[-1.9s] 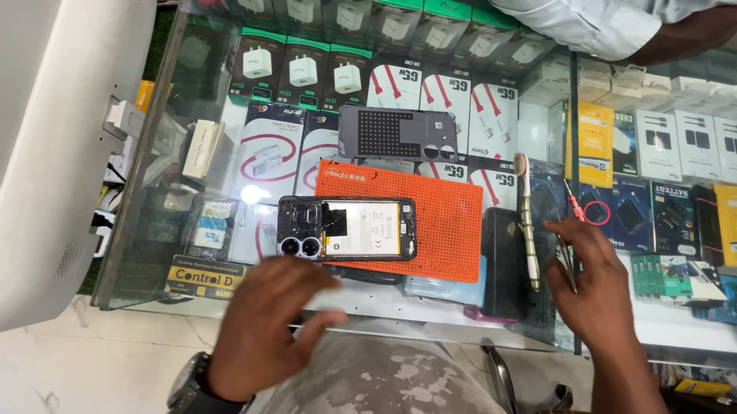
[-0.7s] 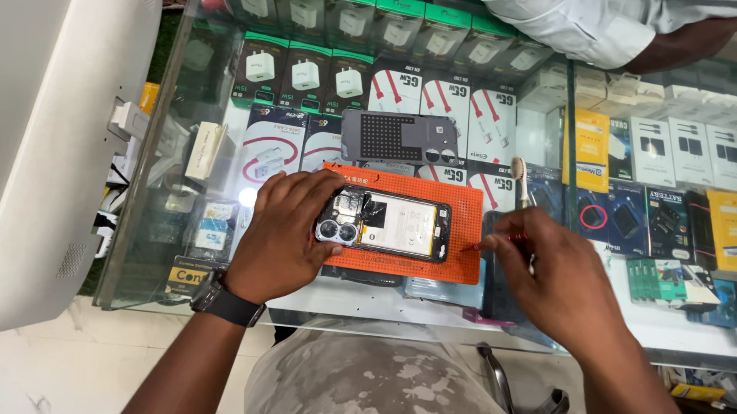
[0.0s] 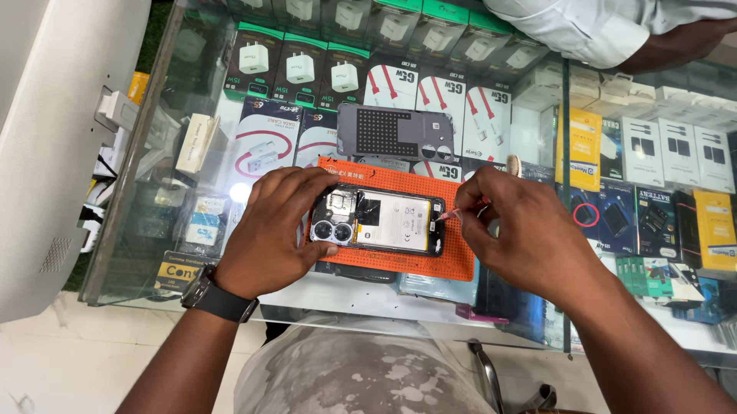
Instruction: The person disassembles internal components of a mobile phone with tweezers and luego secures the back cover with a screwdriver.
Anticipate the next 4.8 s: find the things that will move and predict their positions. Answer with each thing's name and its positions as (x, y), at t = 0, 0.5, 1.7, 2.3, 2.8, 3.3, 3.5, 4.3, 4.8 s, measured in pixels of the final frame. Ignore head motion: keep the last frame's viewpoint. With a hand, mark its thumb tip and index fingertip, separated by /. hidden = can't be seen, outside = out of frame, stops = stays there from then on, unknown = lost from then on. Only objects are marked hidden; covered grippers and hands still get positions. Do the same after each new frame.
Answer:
red precision screwdriver: (466, 209) (462, 207) (456, 198) (466, 197) (459, 204) (476, 203) (478, 221) (477, 220) (468, 216)
right hand: (464, 218)/(469, 206) (461, 219)/(464, 207) (436, 219)/(457, 192) (444, 214)/(475, 186) (450, 214)/(459, 196) (468, 205)/(490, 193) (467, 232)/(479, 217) (465, 236)/(468, 218) (449, 233)/(468, 209)

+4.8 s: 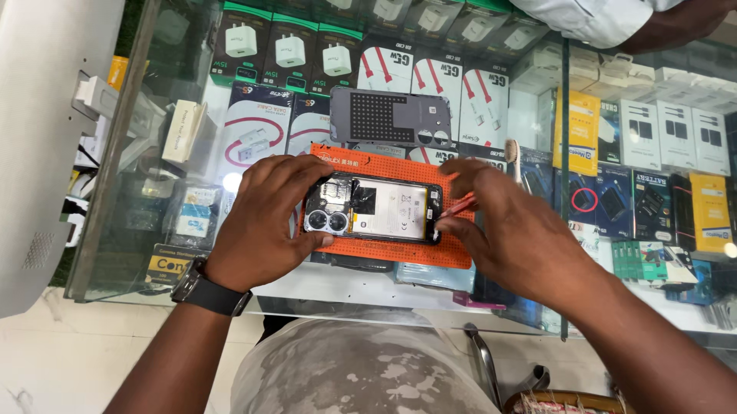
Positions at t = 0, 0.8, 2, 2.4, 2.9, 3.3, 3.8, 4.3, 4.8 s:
red precision screwdriver: (463, 205) (466, 205) (481, 224) (478, 225) (477, 226) (476, 227) (469, 232) (463, 230) (473, 232)
right hand: (444, 222)/(464, 197) (450, 213)/(473, 194) (470, 230)/(493, 214) (465, 234)/(485, 219) (466, 235)/(484, 221) (462, 235)/(481, 221) (449, 242)/(475, 216) (450, 247)/(468, 221) (455, 242)/(468, 228)

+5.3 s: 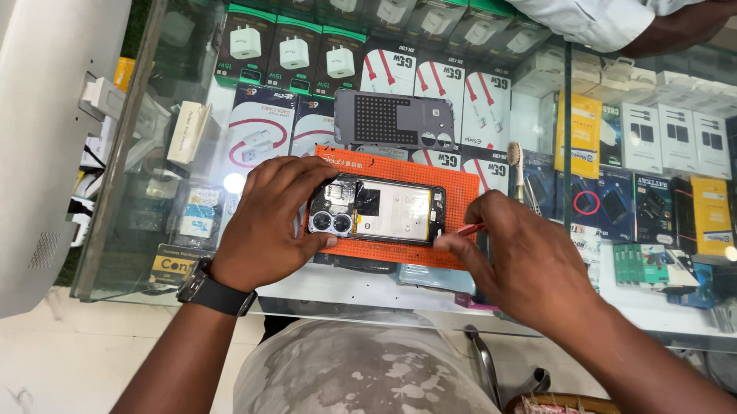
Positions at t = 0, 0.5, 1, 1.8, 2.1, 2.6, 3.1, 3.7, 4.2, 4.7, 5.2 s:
red precision screwdriver: (470, 230) (466, 235) (466, 234) (475, 223) (475, 222) (460, 226) (408, 177) (384, 161) (382, 162) (371, 152) (367, 159)
right hand: (447, 247)/(473, 214) (450, 253)/(461, 228) (459, 242)/(478, 222) (451, 240)/(485, 213) (461, 240)/(494, 215) (441, 245)/(456, 217) (398, 188)/(420, 163) (376, 175)/(384, 152) (372, 176)/(376, 153) (351, 176)/(368, 140) (355, 169)/(366, 142)

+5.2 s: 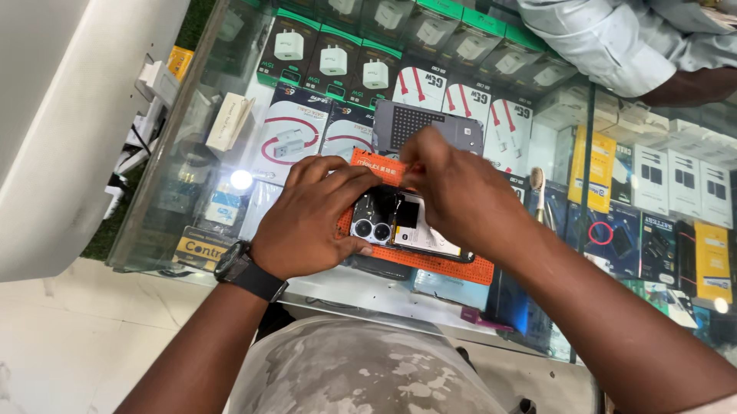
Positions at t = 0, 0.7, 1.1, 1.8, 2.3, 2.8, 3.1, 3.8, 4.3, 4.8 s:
red precision screwdriver: (417, 169) (417, 168) (416, 163) (414, 185) (399, 173) (395, 175) (390, 174) hidden hidden (417, 227)
left hand: (368, 253)/(377, 178) (368, 252)/(375, 180) (367, 253)/(374, 178) (362, 248)/(366, 152) (361, 248)/(368, 150) (363, 249)/(367, 152) (363, 250)/(368, 153) (361, 253)/(365, 154) (361, 251)/(365, 162) (357, 246)/(365, 148)
right hand: (404, 177)/(418, 153) (395, 179)/(419, 156) (390, 180)/(416, 150) (396, 199)/(411, 180) (385, 190)/(393, 168) (385, 193)/(391, 169) (374, 186)/(391, 163) (374, 183)/(391, 157) (372, 194)/(368, 168) (415, 238)/(423, 218)

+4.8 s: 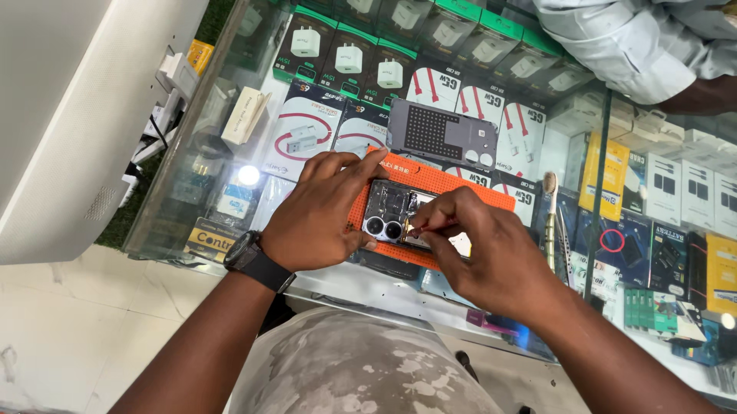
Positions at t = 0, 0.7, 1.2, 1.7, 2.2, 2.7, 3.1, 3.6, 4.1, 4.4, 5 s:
red precision screwdriver: (431, 227) (431, 230) (425, 225) (423, 222) (421, 219) (428, 216) (433, 213) (420, 218) (406, 224) (405, 224) (393, 219)
left hand: (368, 244)/(381, 145) (371, 245)/(383, 146) (372, 244)/(385, 149) (370, 244)/(385, 151) (369, 246)/(385, 155) (359, 241)/(386, 159) stops
right hand: (428, 238)/(438, 218) (426, 243)/(435, 223) (409, 254)/(427, 219) (400, 244)/(415, 222) (407, 247)/(422, 212) (409, 235)/(430, 216) (414, 236)/(441, 208) (417, 237)/(418, 219) (394, 236)/(402, 218) (391, 235)/(401, 218) (376, 234)/(394, 224)

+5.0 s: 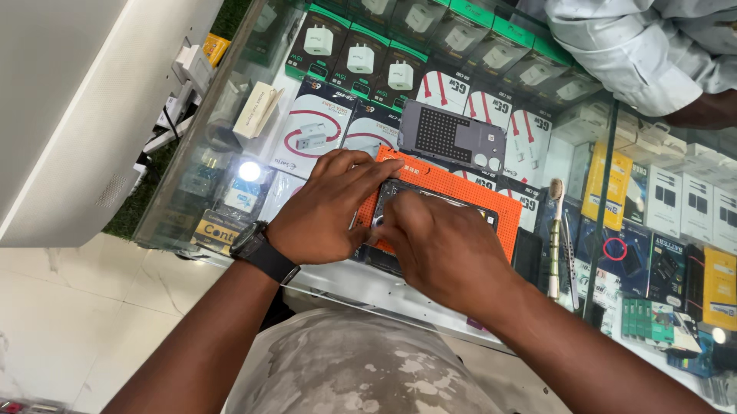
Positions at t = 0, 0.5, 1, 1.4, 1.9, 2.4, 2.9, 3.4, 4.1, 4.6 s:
opened smartphone: (433, 223) (432, 223) (431, 224) (434, 223) (433, 223) (432, 228) (439, 226) (454, 229) stops
red precision screwdriver: (403, 217) (393, 212) (395, 210) (402, 204) (458, 209) (516, 215) (574, 221) (559, 214) (564, 228) (564, 228)
left hand: (372, 232)/(395, 162) (374, 231)/(396, 163) (365, 234)/(393, 163) (369, 230)/(393, 161) (373, 234)/(394, 160) (364, 233)/(396, 163) (369, 239)/(397, 161) (389, 246)/(410, 170) (440, 155)/(459, 120) (439, 152)/(455, 120)
right hand: (385, 231)/(403, 221) (378, 235)/(395, 202) (384, 229)/(400, 203) (377, 225)/(404, 199) (386, 235)/(387, 215) (376, 215)/(398, 194) (550, 222)/(558, 216) (538, 254)/(537, 246) (543, 275)/(546, 264) (528, 278)/(531, 264)

